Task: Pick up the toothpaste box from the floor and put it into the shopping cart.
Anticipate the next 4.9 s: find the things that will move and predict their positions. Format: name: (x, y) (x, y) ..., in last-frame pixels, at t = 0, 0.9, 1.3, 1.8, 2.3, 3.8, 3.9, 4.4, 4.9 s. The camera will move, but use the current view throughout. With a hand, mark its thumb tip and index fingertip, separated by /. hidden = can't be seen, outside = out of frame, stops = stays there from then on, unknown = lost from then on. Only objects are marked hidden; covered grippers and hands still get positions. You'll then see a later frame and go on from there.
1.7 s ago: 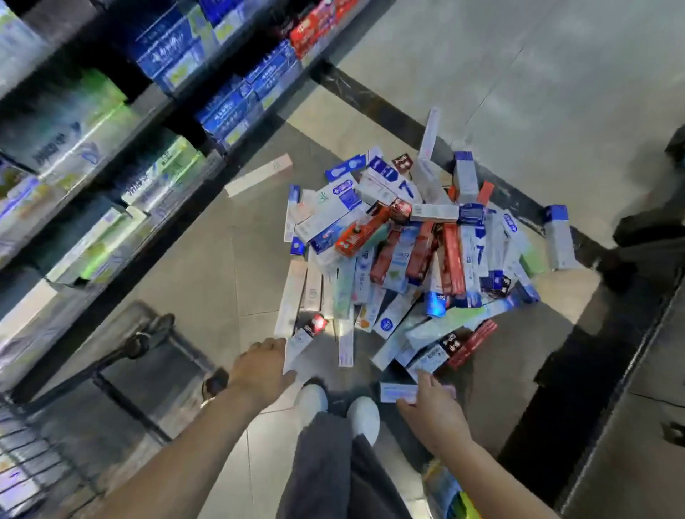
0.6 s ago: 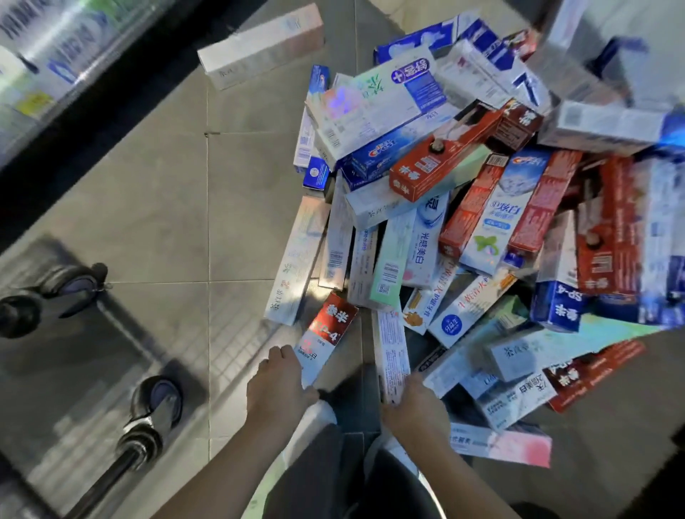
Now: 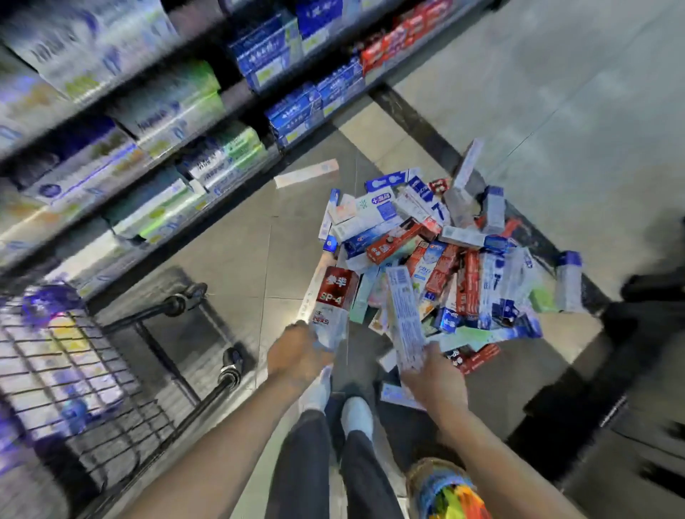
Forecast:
red and white SP-4 toothpaste box: (332, 308) outside outside outside outside hidden hidden hidden hidden
white toothpaste box with blue print: (404, 319) outside outside outside outside hidden hidden hidden hidden
left hand: (332, 345)/(312, 337) outside outside outside outside outside outside (420, 364)/(403, 301) (406, 285)/(394, 266)
right hand: (405, 370)/(423, 352) outside outside outside outside outside/(314, 424) outside/(482, 428) (607, 473)/(646, 411) (502, 340)/(523, 323)

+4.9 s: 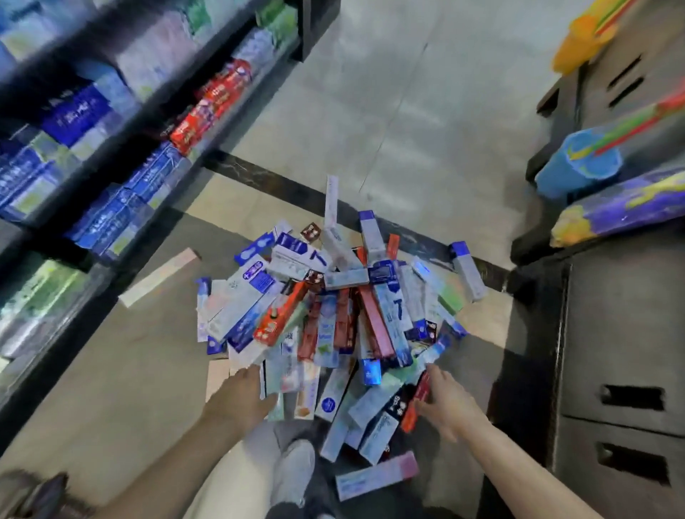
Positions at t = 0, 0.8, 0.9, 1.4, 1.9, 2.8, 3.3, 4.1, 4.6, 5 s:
shiny red toothpaste box: (376, 321) (374, 316) (374, 316) (360, 345) outside hidden hidden hidden hidden hidden
light blue Crest toothpaste box: (393, 324) (393, 322) (396, 324) (423, 345) (422, 491) hidden hidden hidden hidden hidden
left hand: (276, 390)/(259, 368) (399, 345)/(363, 326) (396, 346)/(362, 331) (374, 389)/(364, 380) outside unknown
right hand: (409, 401)/(426, 364) (403, 360)/(411, 344) (408, 363)/(413, 348) (429, 399)/(442, 388) outside unknown

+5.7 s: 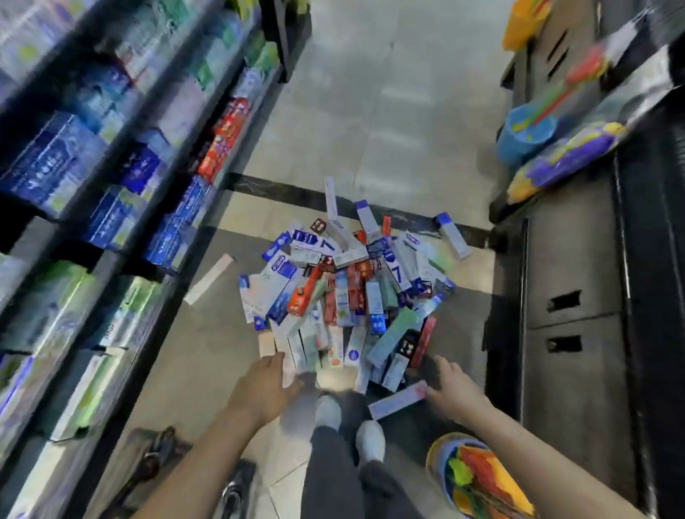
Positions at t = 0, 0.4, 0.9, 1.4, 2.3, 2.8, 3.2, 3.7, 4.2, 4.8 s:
blue and white SP-4 toothpaste box: (376, 307) (376, 307) (375, 304) (374, 303) (104, 464) hidden outside outside outside hidden
iridescent green toothpaste box: (392, 337) (392, 337) (395, 332) (411, 319) (312, 338) outside outside outside outside outside
left hand: (306, 375)/(282, 354) (354, 333)/(343, 325) (386, 320)/(369, 317) (385, 326)/(372, 318) outside/(160, 507) outside outside outside outside outside
right hand: (423, 386)/(437, 354) (394, 363)/(404, 358) (371, 348)/(391, 350) (397, 342)/(415, 340) (327, 468)/(341, 362) outside outside outside outside outside

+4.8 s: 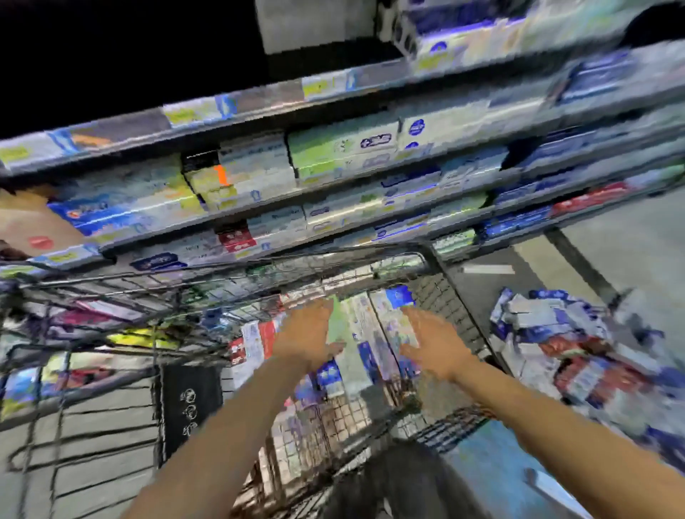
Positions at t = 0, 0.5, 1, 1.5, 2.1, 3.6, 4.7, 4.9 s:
red toothpaste box with portrait: (568, 342) (568, 342) (568, 342) (568, 342) (574, 339) outside (370, 324) (379, 321)
red toothpaste box with portrait: (608, 379) (608, 379) (608, 379) (608, 379) (607, 379) outside (419, 315) (413, 314)
left hand: (348, 337)/(332, 292) (581, 347)/(554, 299) outside (629, 367)/(607, 349) (567, 349)/(556, 332) outside (394, 347)/(376, 359) (403, 344)/(389, 355)
right hand: (396, 342)/(401, 308) outside outside outside (601, 386)/(608, 390) outside (427, 344)/(437, 345) (411, 334)/(428, 335)

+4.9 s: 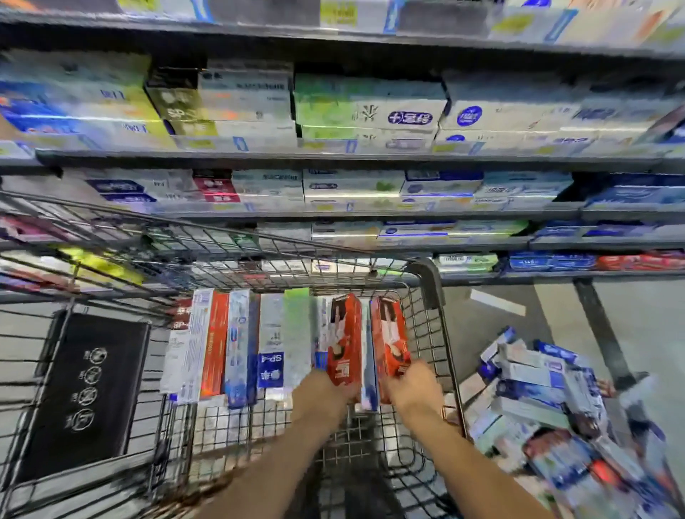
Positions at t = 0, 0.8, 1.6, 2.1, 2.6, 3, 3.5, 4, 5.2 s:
red toothpaste box with portrait: (345, 342) (361, 337) hidden hidden hidden hidden hidden hidden hidden
pale green toothpaste box: (531, 413) (531, 413) (531, 413) (531, 413) (531, 413) (532, 413) (549, 427) outside (226, 474)
blue Crest toothpaste box with mint leaf: (566, 459) (566, 459) (566, 459) (566, 459) (566, 459) (565, 458) (600, 477) outside (402, 409)
left hand: (362, 383)/(342, 388) (367, 342)/(342, 320) (647, 465)/(610, 403) (647, 514)/(617, 473) (548, 443)/(538, 424) (512, 417)/(514, 396) (540, 442)/(532, 431) outside/(684, 477) outside
right hand: (378, 371)/(398, 378) (394, 338)/(405, 338) outside outside outside (551, 467)/(558, 478) (576, 489)/(583, 502) outside (416, 489)/(429, 468)

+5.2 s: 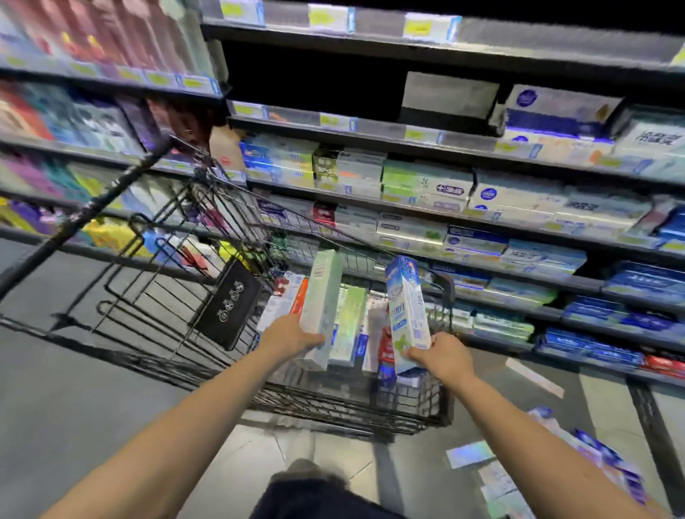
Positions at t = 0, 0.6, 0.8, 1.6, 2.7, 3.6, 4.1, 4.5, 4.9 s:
blue Crest toothpaste box with mint leaf: (407, 314) (370, 322) (369, 323) (361, 314) hidden hidden hidden hidden hidden
left hand: (327, 339)/(304, 346) (312, 327)/(301, 331) (321, 331)/(313, 334) (329, 300)/(322, 280) outside/(607, 503) outside outside outside outside
right hand: (406, 352)/(416, 355) (357, 347)/(370, 357) (361, 345)/(377, 352) (371, 316)/(384, 315) outside outside outside outside outside

